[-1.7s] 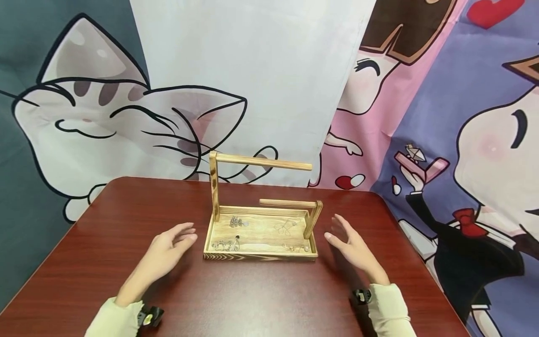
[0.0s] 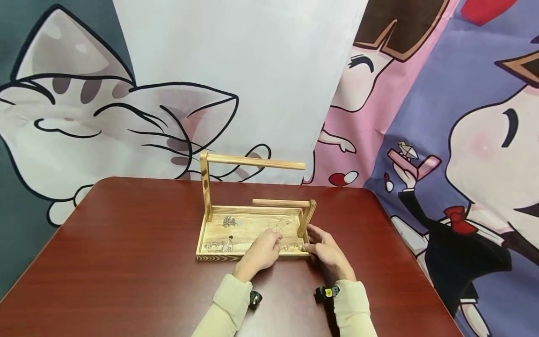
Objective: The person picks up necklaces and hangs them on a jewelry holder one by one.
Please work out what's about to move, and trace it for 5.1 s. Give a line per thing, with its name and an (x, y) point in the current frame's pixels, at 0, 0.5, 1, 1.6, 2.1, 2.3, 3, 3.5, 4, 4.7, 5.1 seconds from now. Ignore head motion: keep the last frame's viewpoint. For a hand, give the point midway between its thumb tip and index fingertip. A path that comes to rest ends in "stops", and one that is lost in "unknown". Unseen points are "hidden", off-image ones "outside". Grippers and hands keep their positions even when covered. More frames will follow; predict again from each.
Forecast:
thin gold necklace with round pendant: (291, 248) (291, 248) (291, 248) (292, 246) (293, 246) (292, 245) (290, 245) (287, 245) (278, 244) (259, 240) (245, 244)
left hand: (280, 243) (276, 245) (276, 249) (276, 247) (277, 241) (278, 237) (276, 230) (265, 230) (269, 225) (262, 219) (246, 221)

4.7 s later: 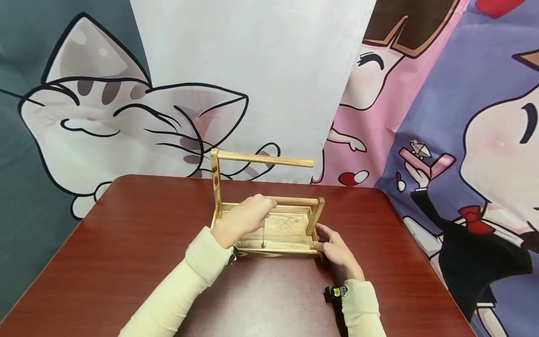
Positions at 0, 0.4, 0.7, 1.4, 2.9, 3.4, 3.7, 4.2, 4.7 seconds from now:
thin gold necklace with round pendant: (264, 234) (249, 236) (238, 234) (247, 204) (252, 184) (255, 178) (251, 182) (264, 180) (281, 182)
left hand: (267, 214) (252, 215) (245, 216) (242, 191) (250, 156) (253, 150) (254, 150) (269, 153) (290, 156)

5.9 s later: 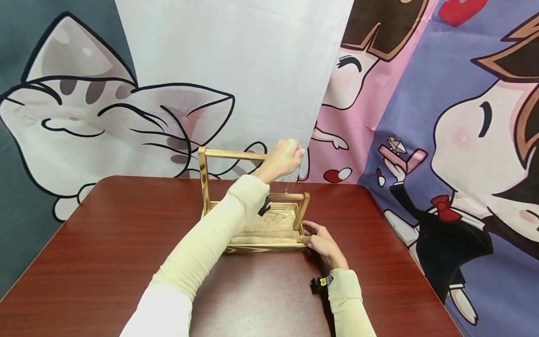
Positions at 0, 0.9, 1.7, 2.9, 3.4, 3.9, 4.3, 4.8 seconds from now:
thin gold necklace with round pendant: (291, 180) (289, 176) (276, 169) (248, 169) (237, 167) (229, 167) (221, 168) (216, 168)
left hand: (301, 153) (294, 150) (279, 137) (253, 132) (242, 130) (230, 128) (220, 128) (215, 129)

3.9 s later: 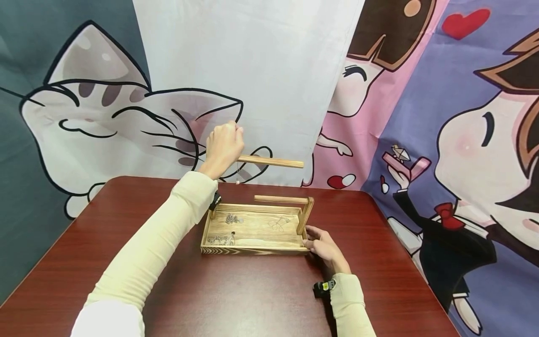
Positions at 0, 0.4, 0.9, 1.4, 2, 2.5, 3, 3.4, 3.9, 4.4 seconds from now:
thin gold necklace with round pendant: (237, 169) (230, 170) (225, 170) (223, 172) (224, 179) (223, 183) (223, 185) (224, 187) (223, 180) (223, 180)
left hand: (239, 132) (230, 131) (225, 132) (221, 137) (220, 144) (219, 149) (220, 149) (219, 151) (215, 169) (221, 198)

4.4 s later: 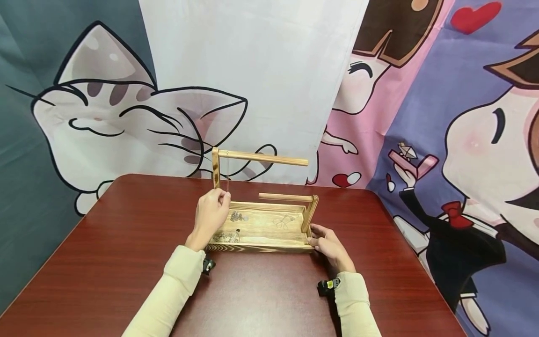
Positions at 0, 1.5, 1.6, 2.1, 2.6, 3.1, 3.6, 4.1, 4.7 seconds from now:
silver chain necklace with pendant: (227, 237) (227, 237) (227, 237) (234, 227) (233, 224) (235, 223) stops
left hand: (226, 196) (230, 237) (230, 238) (230, 238) (232, 224) (234, 223) (230, 221) (231, 235) (230, 238)

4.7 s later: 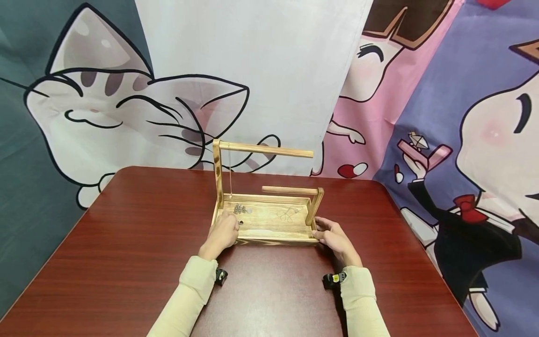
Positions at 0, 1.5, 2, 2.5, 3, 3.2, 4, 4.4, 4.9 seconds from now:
silver chain necklace with pendant: (238, 226) (225, 225) (225, 222) (228, 211) (232, 200) (234, 193) (236, 181) stops
left hand: (232, 233) (224, 206) (224, 201) (224, 187) (226, 175) (229, 170) (236, 149) (233, 146) (233, 144)

